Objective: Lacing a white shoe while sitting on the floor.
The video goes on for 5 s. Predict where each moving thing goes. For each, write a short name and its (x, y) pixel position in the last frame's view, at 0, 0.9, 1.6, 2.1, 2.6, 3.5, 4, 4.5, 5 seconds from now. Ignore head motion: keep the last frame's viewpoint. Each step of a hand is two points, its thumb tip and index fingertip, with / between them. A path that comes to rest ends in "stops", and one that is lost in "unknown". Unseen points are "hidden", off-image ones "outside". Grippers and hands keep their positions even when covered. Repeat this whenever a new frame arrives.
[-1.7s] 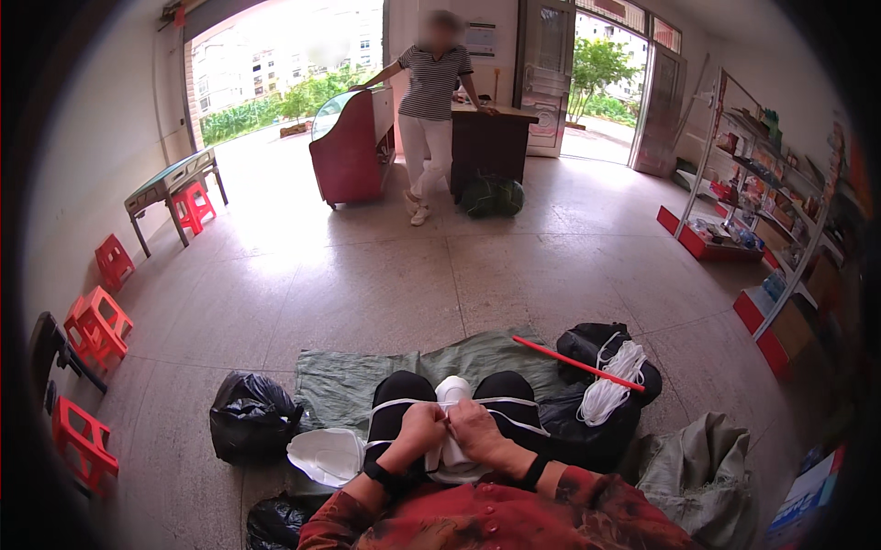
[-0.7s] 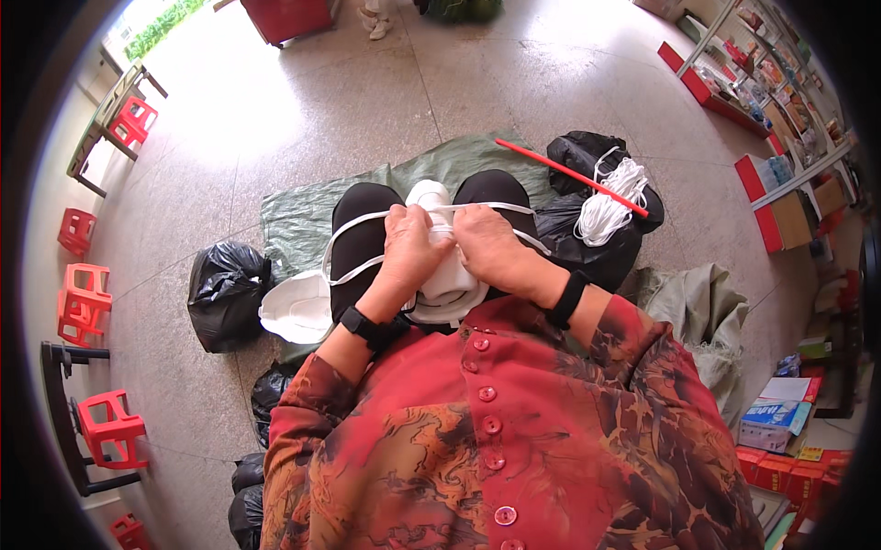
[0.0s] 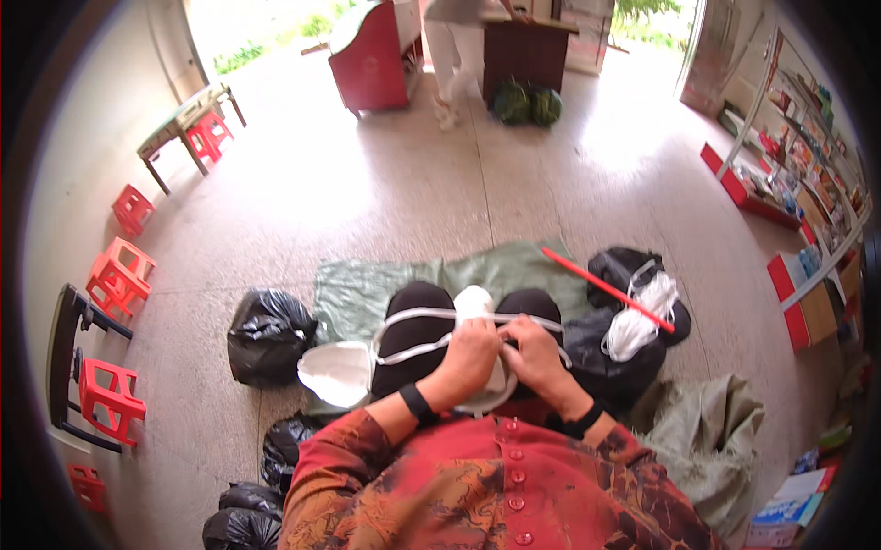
flat white shoelace: (485, 320) (462, 313) (452, 325) hidden hidden (647, 401) (608, 386) (615, 369) (698, 359)
left hand: (485, 345)/(483, 336) (460, 316)/(467, 316) (511, 403)/(517, 387) (516, 393)/(518, 383) (481, 331)/(483, 319) (481, 323)/(480, 313) (499, 325)/(496, 318) stops
right hand: (503, 345)/(504, 338) (461, 314)/(458, 305) (460, 290)/(456, 299) unknown

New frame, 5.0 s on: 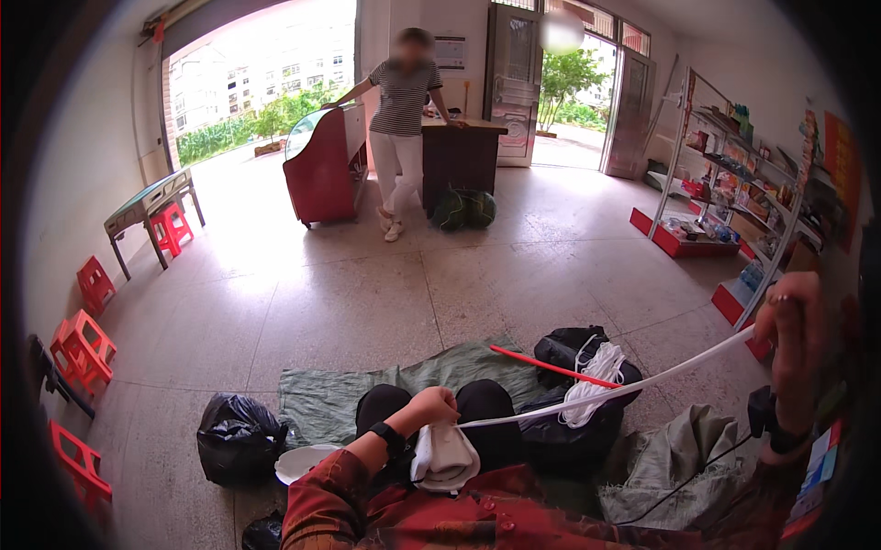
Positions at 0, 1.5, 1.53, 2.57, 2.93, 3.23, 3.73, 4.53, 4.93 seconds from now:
white shoe: (443, 447) (440, 442) (440, 442) (440, 442) (440, 443) (439, 443) (440, 443) (436, 409) (439, 402)
flat white shoelace: (613, 393) (413, 430) (412, 430) (440, 427) (437, 427) (434, 427) (435, 425) (499, 421) (498, 418)
left hand: (456, 419)/(451, 414) (238, 414)/(249, 421) (241, 408)/(253, 419) (412, 438)/(411, 440) (411, 439)/(408, 437) (413, 437)/(409, 436) (419, 432)/(417, 434) (410, 436)/(403, 436) (408, 433)/(400, 436)
right hand: (776, 296)/(771, 302) (494, 423)/(493, 422) (483, 429)/(482, 428) (456, 423)/(459, 425) (458, 429)/(460, 429) (461, 427)/(464, 427) (460, 427)/(464, 428) (443, 444)/(445, 439) (439, 440)/(444, 434)

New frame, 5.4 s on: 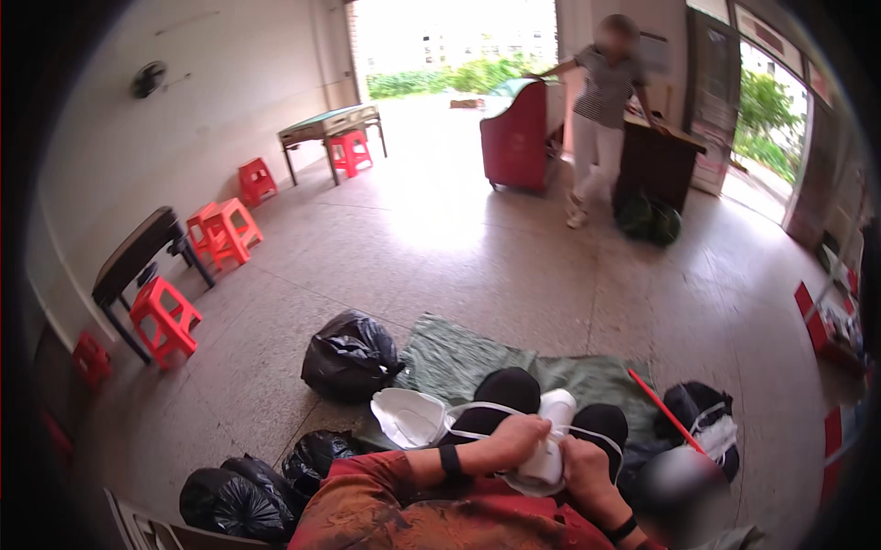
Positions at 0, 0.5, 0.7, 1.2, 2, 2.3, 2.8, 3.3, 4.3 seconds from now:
white shoe: (545, 443) (540, 446) (550, 451) (550, 451) (544, 448) (547, 447) (544, 445) (541, 439) (601, 425)
flat white shoelace: (553, 428) (549, 433) (580, 426) (560, 429) (602, 459) (614, 466) (584, 467) (566, 441) hidden
left hand: (538, 435)/(539, 433) (541, 438)/(541, 435) (573, 424)/(576, 418) (552, 440)/(547, 453) (539, 426)/(530, 427) (535, 428)/(528, 437) (543, 436)/(541, 431) (547, 426)/(554, 422) (569, 440)/(572, 439)
right hand: (563, 452)/(564, 450) (551, 457)/(554, 451) (582, 461)/(591, 452) (577, 423)/(583, 428) (698, 464)/(699, 491) (743, 472)/(739, 498) (651, 487)/(648, 489) (531, 461)/(537, 454) (539, 474)/(543, 476)

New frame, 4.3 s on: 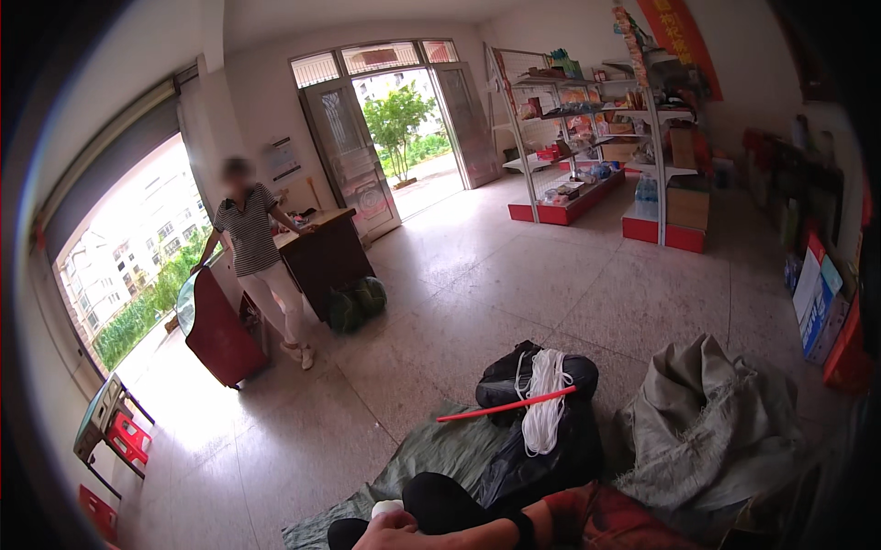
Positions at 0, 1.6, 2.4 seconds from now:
white shoe: (390, 514) (406, 546) (407, 545)
left hand: (416, 527)/(417, 523) outside outside
right hand: outside (428, 532)/(430, 531) (419, 533)/(422, 530)

